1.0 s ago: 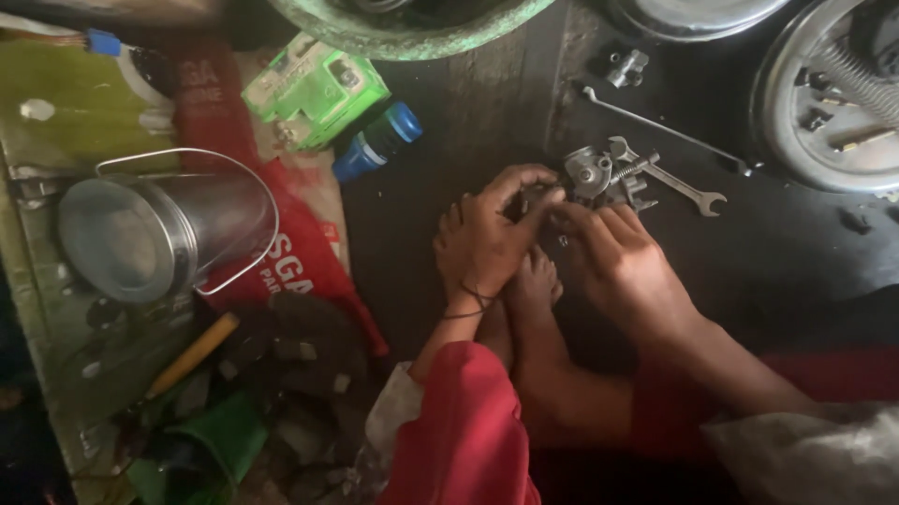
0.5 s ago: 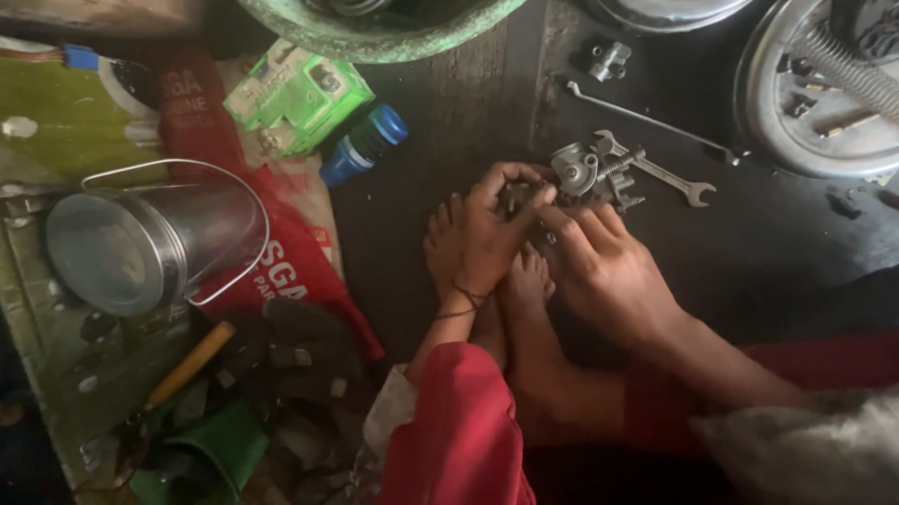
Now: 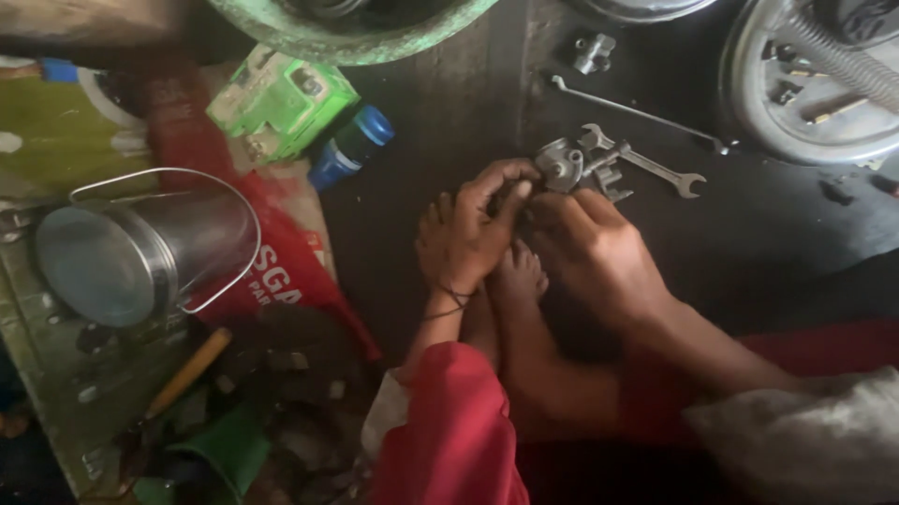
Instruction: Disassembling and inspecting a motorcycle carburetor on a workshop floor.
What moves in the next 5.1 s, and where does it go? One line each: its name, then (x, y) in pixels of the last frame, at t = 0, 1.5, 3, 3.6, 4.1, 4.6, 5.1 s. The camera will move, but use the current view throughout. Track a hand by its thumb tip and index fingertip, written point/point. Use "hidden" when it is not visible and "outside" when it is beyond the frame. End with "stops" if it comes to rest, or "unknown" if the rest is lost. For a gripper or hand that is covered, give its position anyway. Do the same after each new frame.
grey metal carburetor: (565, 178) (568, 208) (577, 178) (607, 162) (610, 172) stops
left hand: (531, 189)/(532, 175) (511, 225)/(508, 202) (540, 184)/(531, 170) (572, 170)/(561, 153) (583, 179)/(573, 166) (577, 174)/(570, 167) (587, 183)/(579, 168)
right hand: (537, 234)/(538, 206) (548, 266)/(550, 209) (556, 247)/(550, 206) (575, 225)/(587, 191) (570, 235)/(597, 186) (568, 251)/(580, 187) (568, 232)/(591, 173)

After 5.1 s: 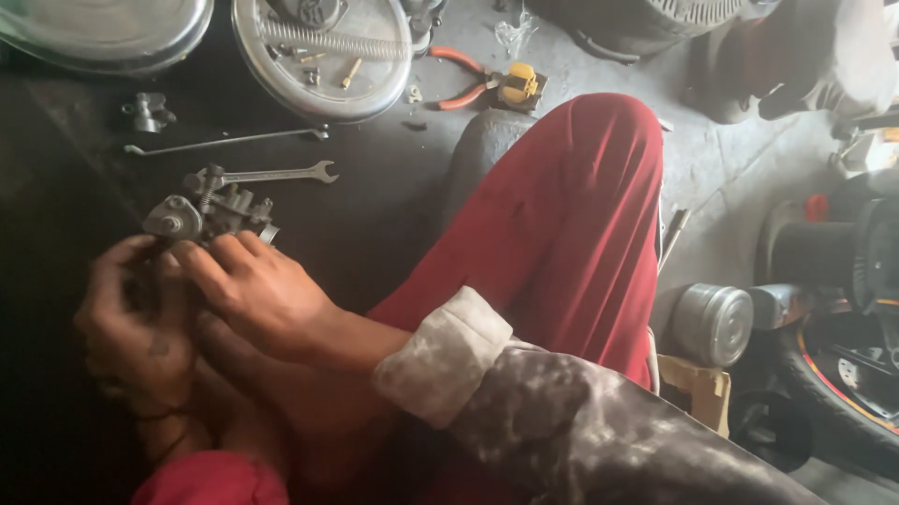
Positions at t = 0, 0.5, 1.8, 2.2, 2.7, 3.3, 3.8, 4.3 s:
grey metal carburetor: (201, 227) (199, 226) (206, 223) (205, 225) (208, 228) (214, 226) (215, 222) (135, 265)
left hand: (176, 255)/(163, 244) (152, 247)/(142, 255) (159, 245)/(149, 243) (156, 247)/(150, 244) (152, 242)/(148, 244) (164, 240)/(155, 234) (166, 239)/(157, 241) (127, 309)/(76, 272)
right hand: (212, 306)/(181, 242) (222, 317)/(173, 262) (212, 317)/(181, 256) (219, 325)/(182, 259) (216, 328)/(179, 276) (201, 319)/(178, 256) (210, 319)/(197, 239) (232, 212)/(238, 174)

